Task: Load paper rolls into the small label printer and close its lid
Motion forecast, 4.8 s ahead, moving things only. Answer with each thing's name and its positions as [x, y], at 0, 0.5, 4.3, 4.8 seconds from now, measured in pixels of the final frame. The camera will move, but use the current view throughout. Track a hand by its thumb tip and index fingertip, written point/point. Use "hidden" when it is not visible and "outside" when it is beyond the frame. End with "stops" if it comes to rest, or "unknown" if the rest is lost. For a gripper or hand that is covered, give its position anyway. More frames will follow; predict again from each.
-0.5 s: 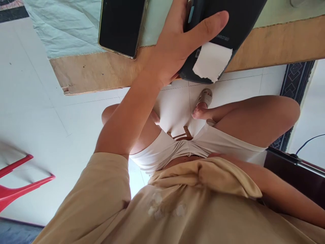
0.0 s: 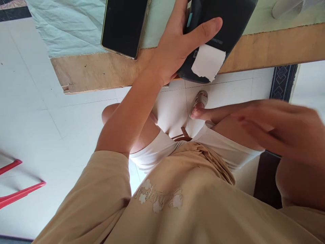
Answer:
black label printer: [214, 35] [210, 32] [216, 16] [220, 19]
thick white paper roll: [287, 7] [287, 7] [287, 7] [274, 1]
thin paper roll with wide black core: [208, 62] [202, 66] [262, 3] [262, 3]
left hand: [198, 20]/outside [181, 26]/outside [212, 4]/outside [211, 6]/outside

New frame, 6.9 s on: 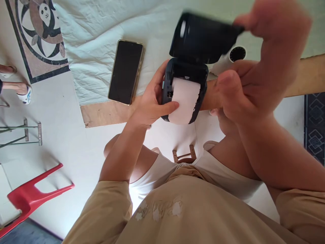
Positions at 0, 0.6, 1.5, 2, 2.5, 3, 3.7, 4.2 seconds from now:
black label printer: [185, 83] [181, 89] [181, 90] [182, 90] [181, 91] stops
smartphone in clear case: [126, 72] [126, 72] [131, 65] [134, 77] stops
thick white paper roll: [185, 94] [178, 115] [176, 115] [176, 115] [176, 115] [176, 114] [176, 114] [177, 116]
left hand: [180, 105]/[176, 60] [175, 100]/[170, 64] [137, 79]/[115, 45] [133, 87]/[111, 56] [135, 93]/[116, 60] [132, 90]/[116, 62] [98, 78]/[94, 83] [96, 75]/[95, 78]

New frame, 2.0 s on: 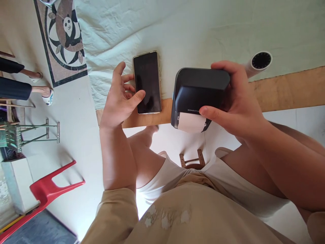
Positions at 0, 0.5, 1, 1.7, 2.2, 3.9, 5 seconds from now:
black label printer: [198, 97] [197, 98] [197, 97] [195, 98] [196, 100] [200, 88] [195, 90]
thick white paper roll: [191, 123] [191, 122] [191, 121] [190, 121] [192, 123] [197, 118] [204, 88]
left hand: [147, 93]/[127, 63] [148, 98]/[131, 67] [145, 95]/[131, 69] [115, 84]/[111, 90] [113, 82]/[112, 86] [170, 84]/[193, 83] [185, 90]/[192, 85]

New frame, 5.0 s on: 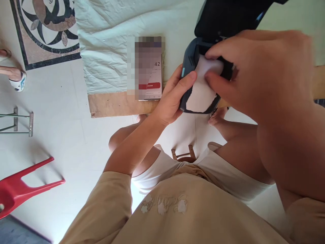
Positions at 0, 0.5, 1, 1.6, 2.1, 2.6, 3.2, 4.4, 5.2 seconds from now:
black label printer: [203, 71] [202, 71] [202, 70] [202, 71] [201, 72] [203, 70] [204, 72] [211, 70] [206, 74]
thick white paper roll: [209, 71] hidden hidden [297, 23] stops
thin paper roll with wide black core: [254, 55] [254, 55] [254, 55] [238, 60] [255, 52] [258, 46] [249, 44] [210, 80] [204, 100]
left hand: [194, 70]/[199, 67] [188, 66]/[200, 70] [182, 65]/[200, 66] [183, 66]/[204, 67] [184, 66]/[199, 70] [185, 66]/[201, 67] [193, 70]/[199, 68] [203, 92]/[196, 59] [194, 73]/[197, 65]

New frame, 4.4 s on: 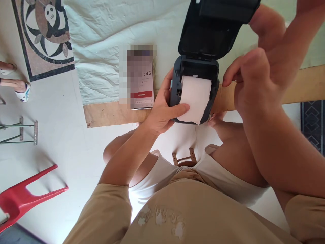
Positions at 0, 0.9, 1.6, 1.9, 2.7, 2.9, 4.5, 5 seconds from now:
thin paper roll with wide black core: [196, 94] [190, 114] [189, 107] [199, 92] [250, 60] [264, 52] [223, 68] [223, 68]
left hand: [191, 104]/[183, 71] [180, 86]/[184, 77] [169, 76]/[192, 79] [186, 88]/[192, 80] [177, 81]/[188, 81] [172, 78]/[190, 79] [175, 82]/[188, 80] [174, 81]/[188, 81]

